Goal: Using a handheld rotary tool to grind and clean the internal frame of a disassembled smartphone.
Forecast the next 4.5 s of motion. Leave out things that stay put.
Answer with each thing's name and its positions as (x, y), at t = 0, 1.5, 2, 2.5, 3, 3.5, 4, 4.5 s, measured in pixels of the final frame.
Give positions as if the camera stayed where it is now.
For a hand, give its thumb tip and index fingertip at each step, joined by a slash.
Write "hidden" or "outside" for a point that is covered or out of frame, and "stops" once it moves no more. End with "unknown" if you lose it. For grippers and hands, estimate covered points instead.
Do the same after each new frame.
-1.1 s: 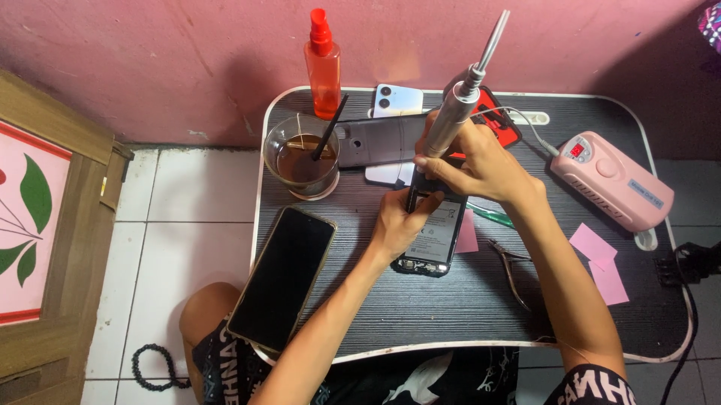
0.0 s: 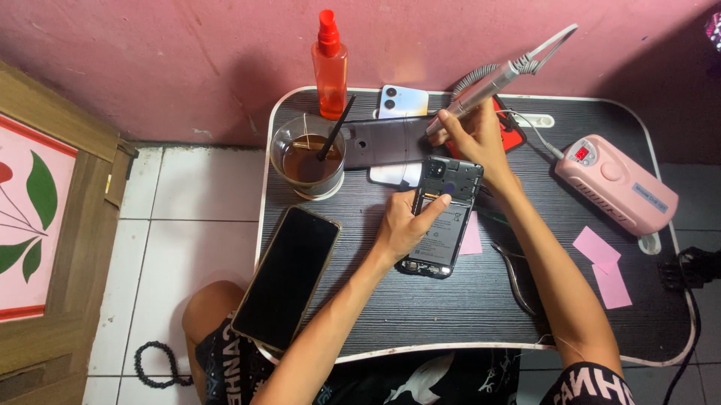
silver rotary tool handpiece: (473, 99) (532, 160) (531, 160) stops
disassembled black smartphone: (440, 216) (436, 213) (433, 212) (392, 207) (405, 202) (417, 205) (435, 221) (438, 221)
thin black pry tool: hidden hidden hidden (430, 214) (428, 214) (480, 161) (498, 184) (501, 184)
left hand: (448, 201)/(437, 222) (443, 194)/(424, 217) (438, 192)/(426, 214) (386, 176)/(399, 201) (404, 177)/(413, 183) (418, 182)/(418, 194) (438, 203)/(435, 214) (447, 196)/(432, 211)
right hand: (442, 113)/(456, 100) (521, 187)/(529, 162) (524, 187)/(533, 171) (521, 187)/(534, 176) (439, 217)/(438, 205) (479, 173)/(471, 164) (460, 191)/(462, 188) (465, 187)/(470, 200)

